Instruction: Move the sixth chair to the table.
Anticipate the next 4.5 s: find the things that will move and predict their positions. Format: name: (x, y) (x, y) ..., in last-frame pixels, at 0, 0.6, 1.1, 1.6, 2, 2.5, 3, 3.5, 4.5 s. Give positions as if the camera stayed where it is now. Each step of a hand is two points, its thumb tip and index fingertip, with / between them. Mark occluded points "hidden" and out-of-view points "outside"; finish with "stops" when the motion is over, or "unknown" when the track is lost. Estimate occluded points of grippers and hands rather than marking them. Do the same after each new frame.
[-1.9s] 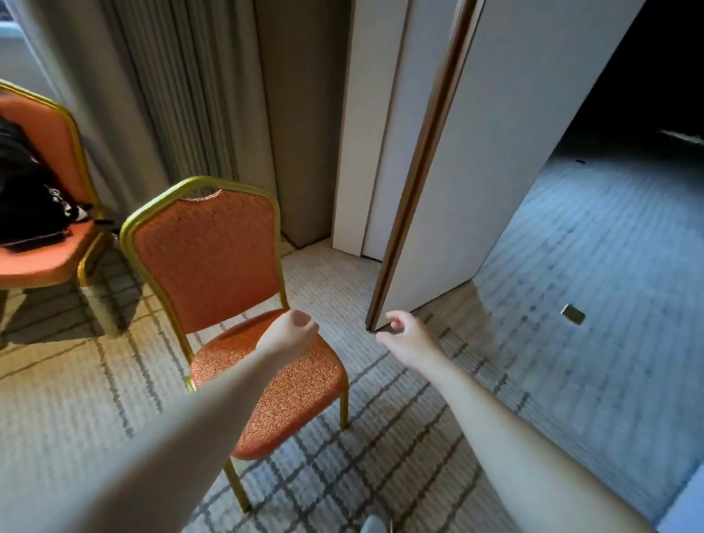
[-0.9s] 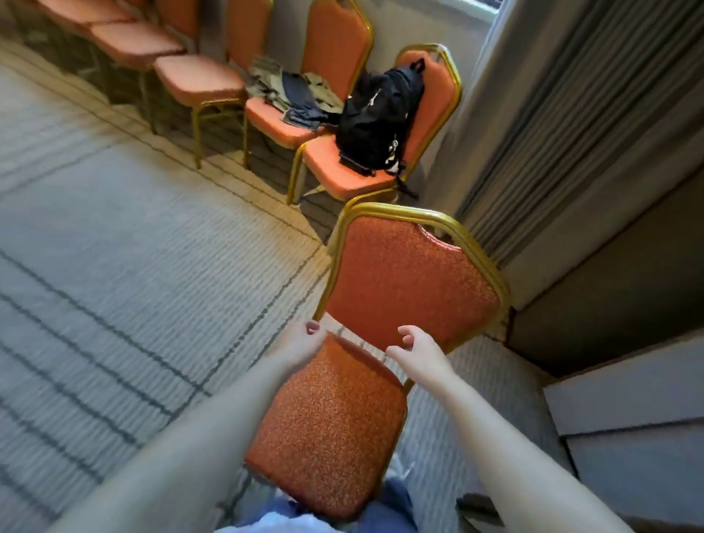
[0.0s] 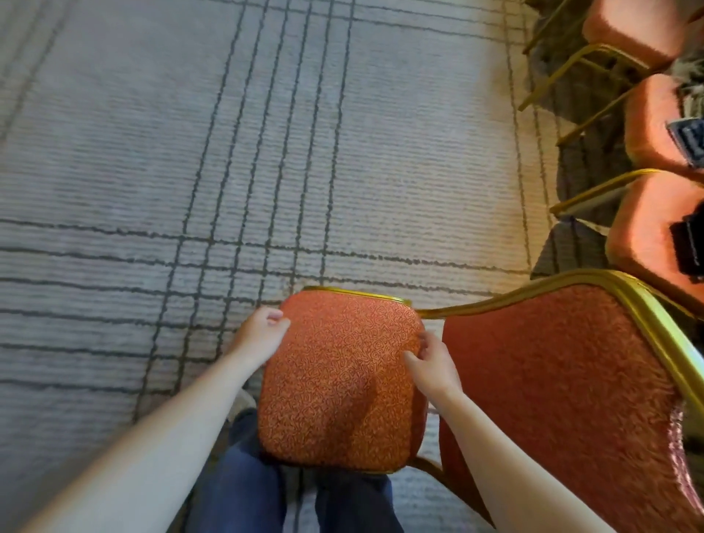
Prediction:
left hand: (287, 320)/(285, 318) (292, 330)/(278, 328) (288, 327)/(279, 330) (286, 327)/(279, 331) (286, 324)/(278, 331) (287, 309)/(275, 321) (258, 261)/(232, 285) (232, 225)/(214, 260) (195, 51)/(192, 109)
right hand: (399, 350)/(412, 332) (400, 343)/(415, 332) (408, 342)/(420, 347) (409, 342)/(410, 348) (407, 341)/(409, 352) (417, 331)/(417, 352) (454, 290)/(463, 320) (488, 277)/(482, 308) (437, 117)/(434, 170)

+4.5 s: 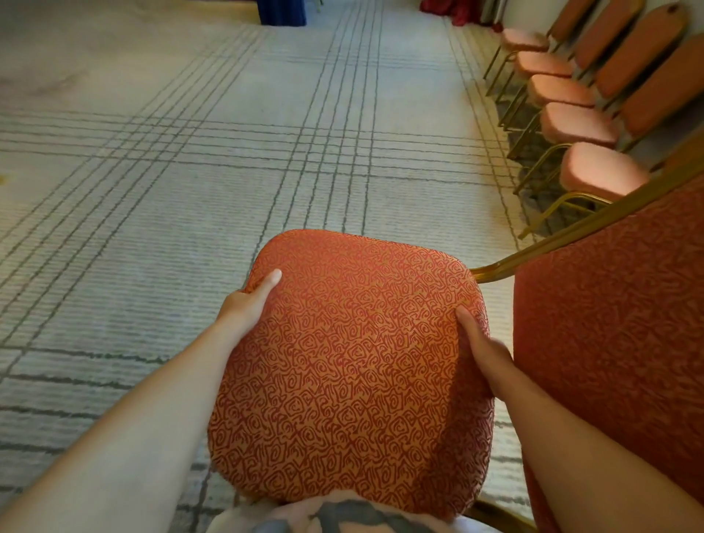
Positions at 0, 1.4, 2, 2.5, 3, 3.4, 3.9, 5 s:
left hand: (276, 269)/(264, 296) (298, 71)/(290, 99) (297, 12)/(290, 37) outside/(307, 21) outside/(306, 1) outside outside outside
right hand: (456, 306)/(457, 336) (393, 80)/(400, 114) (374, 24)/(380, 55) (379, 0)/(385, 27) outside/(371, 14) outside outside outside

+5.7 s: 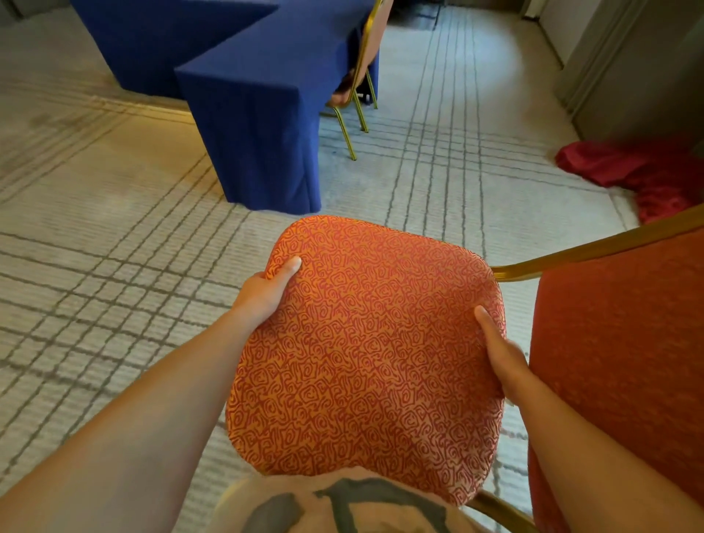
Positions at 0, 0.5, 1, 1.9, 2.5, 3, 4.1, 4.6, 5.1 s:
left hand: (297, 255)/(283, 278) (337, 122)/(330, 148) (359, 75)/(351, 99) (350, 18)/(343, 42) (359, 28)/(351, 51) (358, 66)/(350, 80) (351, 112)/(345, 124) (351, 113)/(341, 122) (357, 99)/(354, 108)
right hand: (479, 304)/(476, 331) (466, 156)/(465, 200) (461, 93)/(462, 125) (426, 40)/(427, 65) (422, 38)/(425, 65) (416, 80)/(417, 96) (401, 124)/(403, 137) (398, 123)/(407, 133) (396, 104)/(399, 107)

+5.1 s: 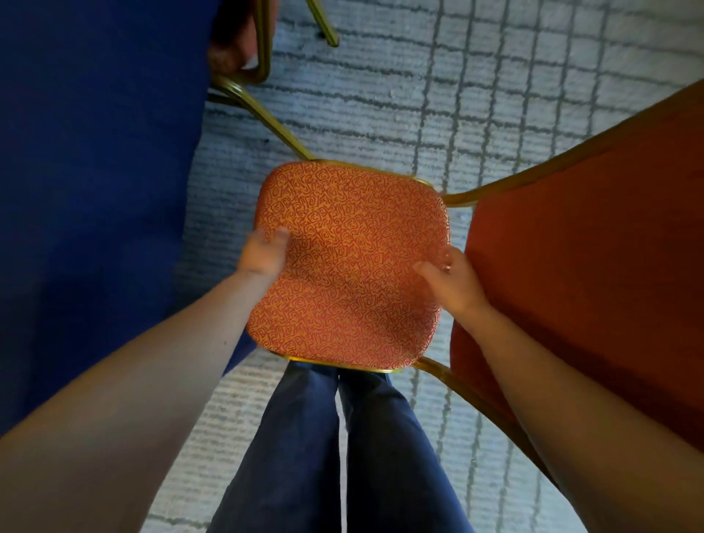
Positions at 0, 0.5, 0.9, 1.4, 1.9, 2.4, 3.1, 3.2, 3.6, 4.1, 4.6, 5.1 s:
left hand: (283, 227)/(281, 239) (297, 219)/(284, 229) (318, 246)/(303, 266) outside/(421, 492) outside outside/(686, 415) (560, 298)/(478, 307) (528, 316)/(456, 329) (492, 364)/(453, 392) (483, 375)/(467, 396) (500, 378)/(485, 420) (497, 374)/(499, 423)
right hand: (416, 265)/(428, 252) (463, 270)/(484, 230) (536, 307)/(579, 208) unknown

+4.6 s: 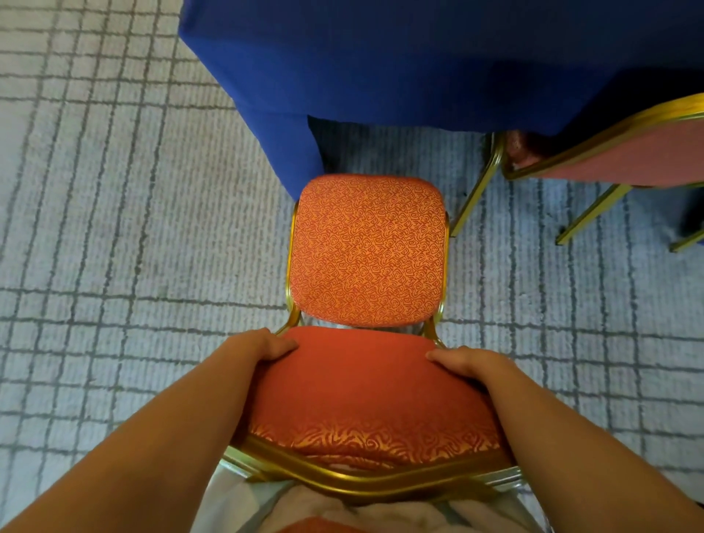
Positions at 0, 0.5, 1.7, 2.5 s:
orange banquet chair with gold frame: (367, 308) (367, 308) (404, 198) (416, 175)
left hand: (299, 339)/(264, 340) (303, 331)/(263, 347) (349, 132)/(315, 144) (372, 93)/(341, 108)
right hand: (426, 351)/(443, 362) (434, 343)/(442, 364) (480, 153)/(485, 183) (471, 88)/(483, 111)

